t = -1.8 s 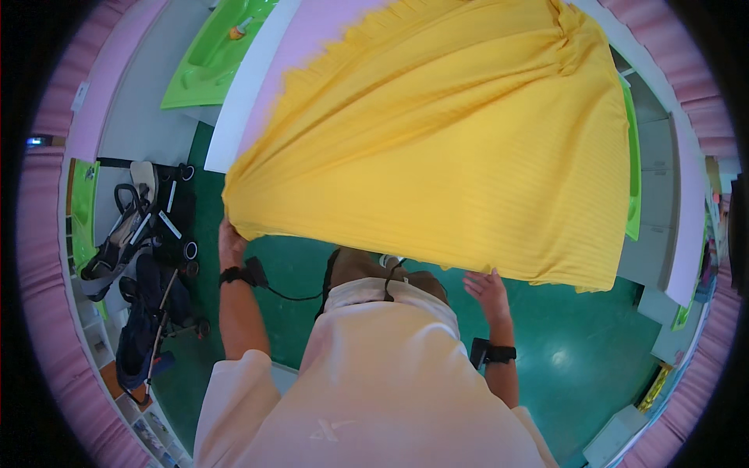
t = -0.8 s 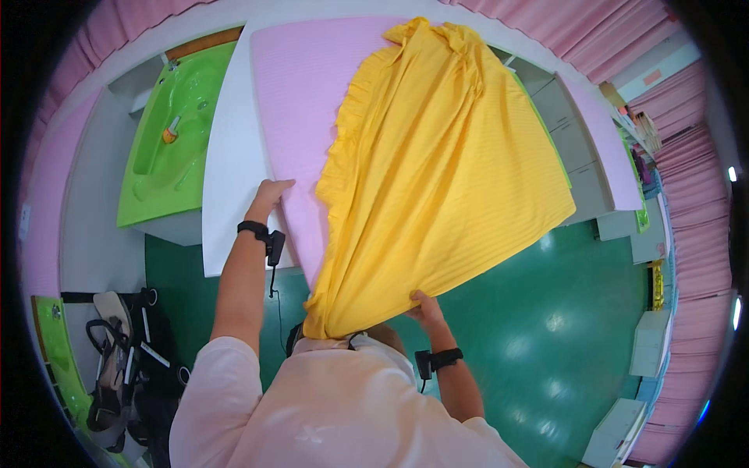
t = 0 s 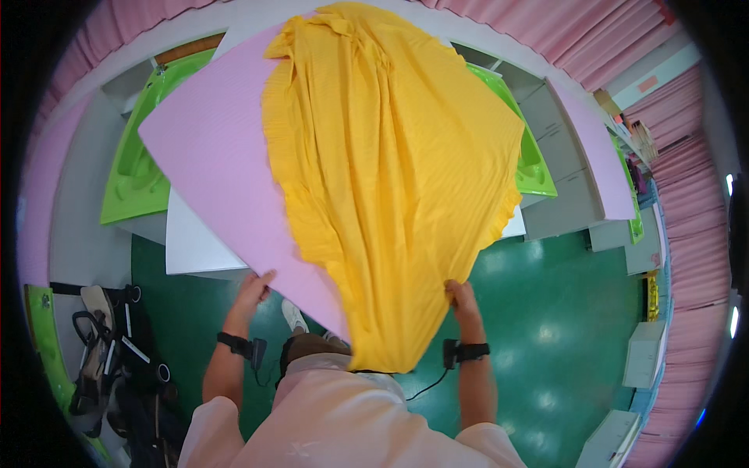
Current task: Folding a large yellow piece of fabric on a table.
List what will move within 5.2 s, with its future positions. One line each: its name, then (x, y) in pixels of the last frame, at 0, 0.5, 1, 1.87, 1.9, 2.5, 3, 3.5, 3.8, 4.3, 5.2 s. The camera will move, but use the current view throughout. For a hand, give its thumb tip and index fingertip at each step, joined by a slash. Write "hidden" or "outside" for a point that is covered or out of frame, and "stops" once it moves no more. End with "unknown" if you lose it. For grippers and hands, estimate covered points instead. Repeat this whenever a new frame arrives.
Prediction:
yellow ruffled sheet: (392, 170) (401, 168) (406, 167) (370, 193) (372, 192) (331, 181) (327, 194) (334, 180) (336, 175) (310, 181) (304, 191)
pink mattress pad: (228, 164) (229, 216) (223, 205) (190, 199) (193, 196) (168, 183) (166, 230) (190, 213) (189, 200) hidden hidden
left hand: (275, 269)/(273, 277) (345, 270)/(340, 278) (349, 210)/(341, 205) (248, 198)/(240, 198) (257, 192)/(251, 191) (175, 228)/(178, 225) (164, 269)/(162, 272) (226, 213)/(229, 207) (204, 219)/(210, 216) (163, 269)/(161, 269) (149, 297)/(150, 293)
right hand: (451, 282)/(446, 283) (479, 324)/(472, 322) (454, 326)/(440, 325) (448, 342)/(449, 340) (443, 343)/(444, 341) (403, 323)/(395, 323) (473, 308)/(470, 314) (437, 298)/(430, 301) (419, 299)/(412, 301) (423, 302)/(418, 302) (373, 317)/(377, 318)

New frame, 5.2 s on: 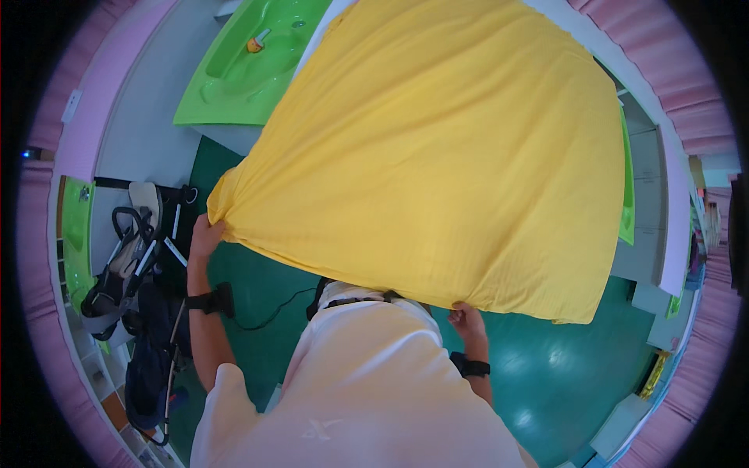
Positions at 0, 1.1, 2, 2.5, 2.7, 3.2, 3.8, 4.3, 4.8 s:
yellow ruffled sheet: (439, 158) (441, 150) (474, 162) (476, 181) (485, 176) (479, 166) (477, 177) stops
pink mattress pad: hidden hidden hidden (338, 57) (344, 59) (335, 59) (326, 132) (323, 150) hidden
left hand: (220, 222)/(222, 217) (250, 183)/(239, 182) (309, 243)/(299, 251) (369, 301)/(357, 306) (384, 308)/(372, 306) (346, 110)/(337, 105) (352, 230)/(351, 223) (330, 124)/(324, 127) (287, 138)/(287, 134)
right hand: (457, 302)/(460, 303) (489, 297)/(481, 295) (542, 293)/(535, 281) (573, 278)/(567, 266) (521, 296)/(512, 287) (425, 329)/(419, 326) (502, 371)/(497, 365) (474, 340)/(468, 333) (463, 345)/(459, 347)

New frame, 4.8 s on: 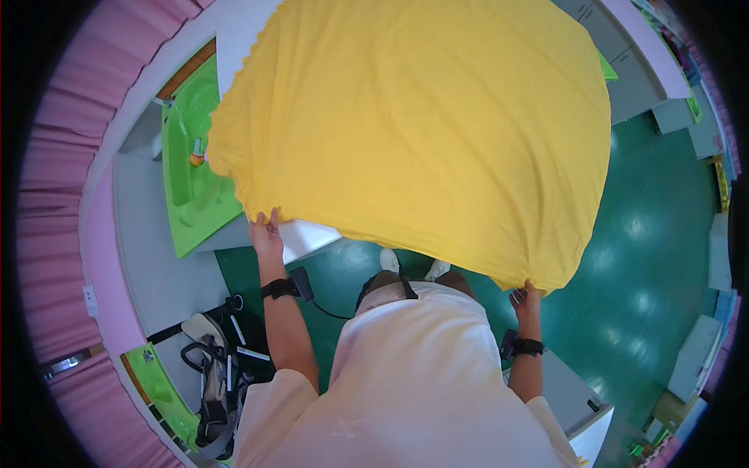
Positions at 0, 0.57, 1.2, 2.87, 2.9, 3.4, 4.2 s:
yellow ruffled sheet: (421, 123) (420, 125) (432, 106) (342, 101) (341, 103) (323, 126) (332, 132)
left hand: (258, 209)/(257, 206) (302, 196)/(295, 199) (311, 151)/(313, 150) (321, 218)/(315, 207) (322, 220)/(318, 210) (266, 284)/(273, 288) (270, 264)/(264, 272)
right hand: (527, 275)/(525, 279) (536, 267)/(523, 273) (546, 244)/(542, 240) (411, 145)/(403, 139) (411, 145)/(403, 139) (432, 146)/(432, 149) (361, 231)/(360, 241)

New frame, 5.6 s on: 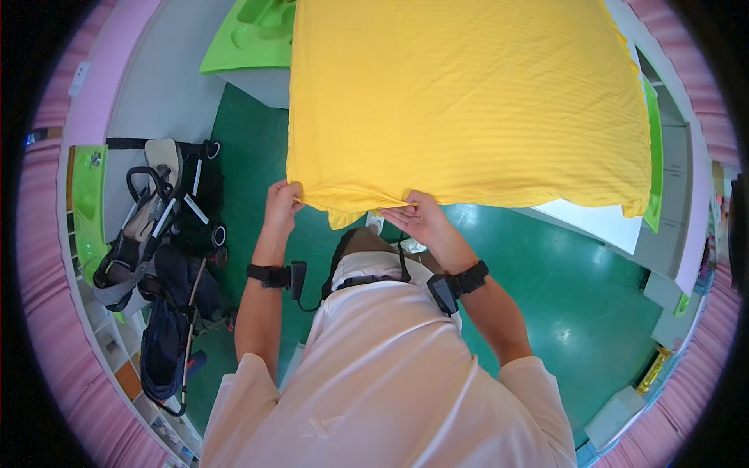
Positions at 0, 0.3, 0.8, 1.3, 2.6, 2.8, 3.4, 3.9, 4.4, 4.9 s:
yellow ruffled sheet: (456, 94) (448, 99) (451, 101) (443, 86) (435, 88) (435, 88) (438, 94) (448, 95) (484, 80) (511, 64)
left hand: (299, 183)/(304, 180) (290, 180)/(299, 161) (294, 182)/(292, 177) (316, 170)/(321, 166) (298, 186)/(298, 177) (294, 184)/(298, 168) (293, 163)/(281, 162) (319, 157)/(326, 153) (393, 163)/(399, 146) (456, 189)/(464, 167)
right hand: (406, 194)/(395, 195) (421, 207)/(411, 198) (408, 192)/(398, 189) (402, 193)/(399, 186) (413, 180)/(404, 174) (420, 178)/(410, 172) (436, 178)/(425, 167) (441, 179)/(430, 167) (434, 204)/(409, 210) (495, 194)/(494, 170)

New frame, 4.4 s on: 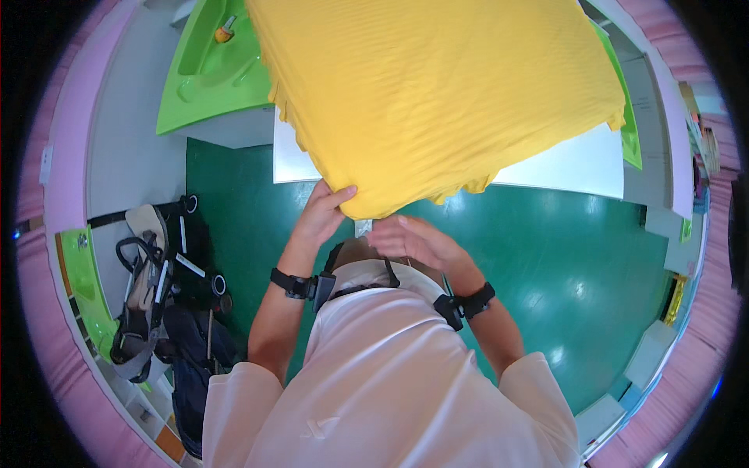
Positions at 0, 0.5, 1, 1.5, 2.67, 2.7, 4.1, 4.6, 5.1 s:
yellow ruffled sheet: (421, 76) (447, 51) (465, 51) (477, 59) (492, 62) (493, 61) (517, 66) (529, 59) (531, 62)
left hand: (354, 183)/(357, 163) (423, 189)/(426, 166) (390, 99)/(397, 102) (407, 83)/(408, 79) (458, 163)/(461, 165) (445, 149)/(448, 152) (422, 91)/(425, 86) (433, 94)/(436, 90) (480, 122)/(483, 124)
right hand: (404, 211)/(382, 222) (464, 183)/(458, 159) (526, 198)/(519, 177) (548, 224)/(537, 208) (571, 203)/(568, 193) (573, 202)/(570, 193) (542, 198)/(522, 193) (559, 168)/(554, 156) (559, 171)/(554, 160)

